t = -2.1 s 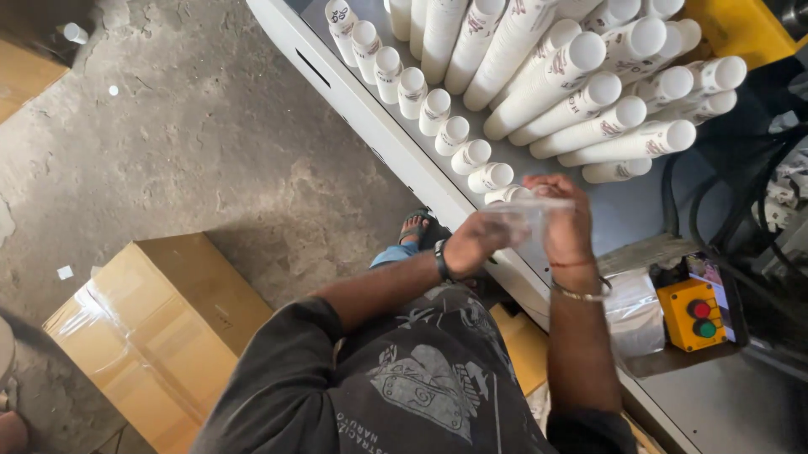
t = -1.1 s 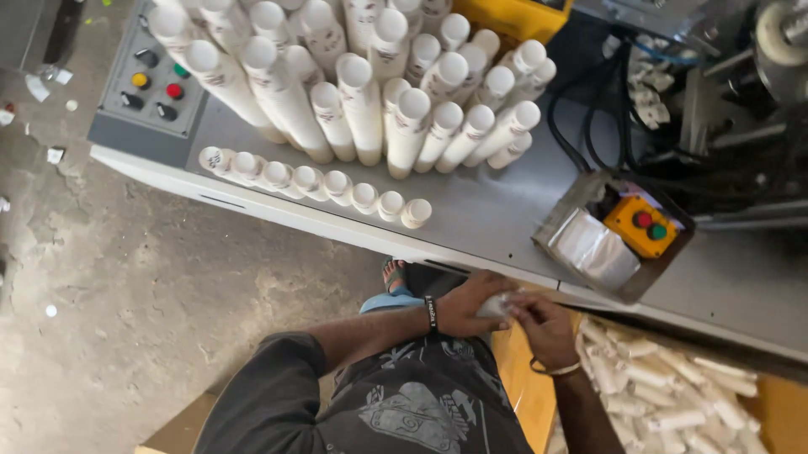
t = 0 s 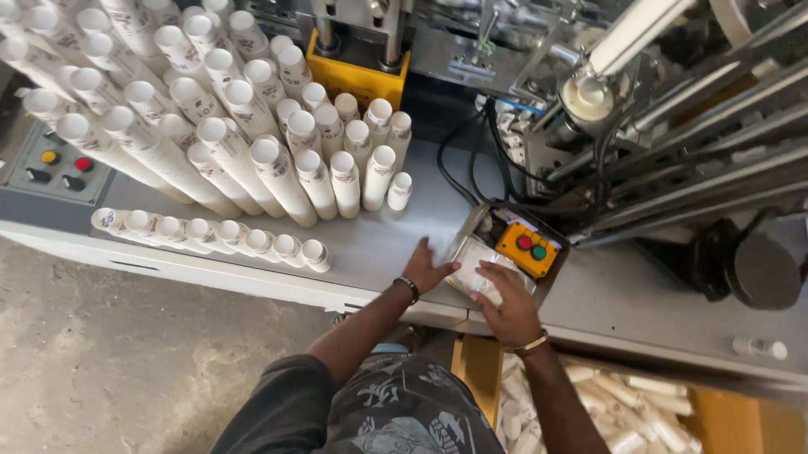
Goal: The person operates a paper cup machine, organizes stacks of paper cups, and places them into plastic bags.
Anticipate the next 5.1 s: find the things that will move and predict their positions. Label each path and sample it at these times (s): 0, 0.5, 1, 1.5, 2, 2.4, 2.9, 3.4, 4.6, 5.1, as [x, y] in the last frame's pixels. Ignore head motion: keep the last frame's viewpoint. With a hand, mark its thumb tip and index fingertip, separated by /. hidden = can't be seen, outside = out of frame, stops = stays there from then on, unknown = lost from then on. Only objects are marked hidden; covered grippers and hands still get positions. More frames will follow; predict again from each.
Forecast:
clear plastic bag: hidden hidden [521, 356] [369, 352] [313, 364] [286, 394] [313, 268] [383, 368] [523, 407] hidden
short stack of paper cups: [316, 256] [316, 256] [316, 256] [316, 256] [316, 256] [316, 256] [329, 272] [397, 374] [523, 407] hidden
stack of white paper cups: [627, 34] [627, 34] [627, 34] [627, 34] [627, 34] [627, 34] [627, 34] [627, 34] [627, 34] [555, 125]
left hand: [457, 262]/[435, 238] [442, 283]/[449, 277] [462, 318]/[463, 298] [355, 329]/[370, 309] [313, 358]/[321, 355] [236, 384]/[258, 380] [341, 304]/[337, 294] [361, 334]/[370, 320] [371, 353]/[380, 334] [315, 359]/[314, 331]
right hand: [476, 296]/[480, 271] [445, 289]/[449, 249] [487, 329]/[484, 324] [359, 376]/[376, 373] [348, 356]/[345, 348] [341, 376]/[335, 390] [330, 251]/[320, 253] [378, 312]/[373, 316] [558, 281]/[569, 266] unknown

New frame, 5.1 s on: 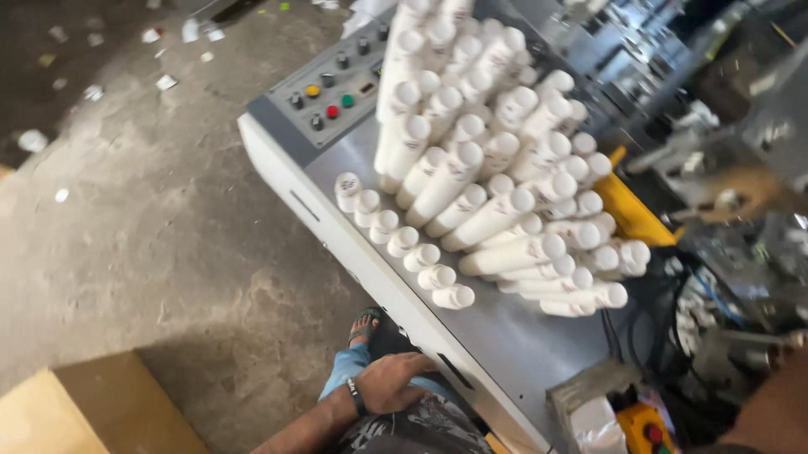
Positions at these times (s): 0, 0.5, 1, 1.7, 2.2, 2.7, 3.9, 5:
stack of white paper cups: [734, 389] [623, 407] [569, 415] [516, 313] [467, 303] stops
small stack of printed paper cups: hidden hidden hidden [443, 347] [439, 330] [435, 323] hidden hidden
left hand: [422, 393]/[433, 368] [436, 362]/[435, 319] [495, 447]/[504, 389] [451, 372]/[450, 346] [435, 341]/[436, 318] [428, 340]/[433, 315] [415, 362]/[425, 334] [309, 353]/[300, 330]

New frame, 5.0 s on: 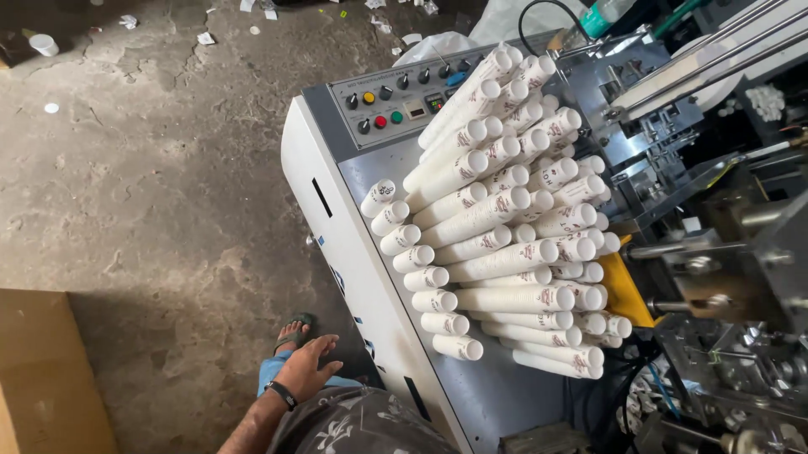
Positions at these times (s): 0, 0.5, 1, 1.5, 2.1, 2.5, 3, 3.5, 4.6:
stack of printed paper cups: hidden hidden hidden hidden [543, 406] [565, 424] [551, 415] [555, 415] [531, 437]
left hand: [339, 363]/[334, 336] [299, 347]/[295, 322] [296, 341]/[293, 317] [423, 342]/[434, 294] [549, 421]/[582, 382] [554, 422]/[587, 383] [547, 424]/[586, 382] [544, 424]/[582, 381] [483, 411]/[502, 379]
right hand: [708, 186]/[736, 185] [629, 71]/[655, 57] unknown

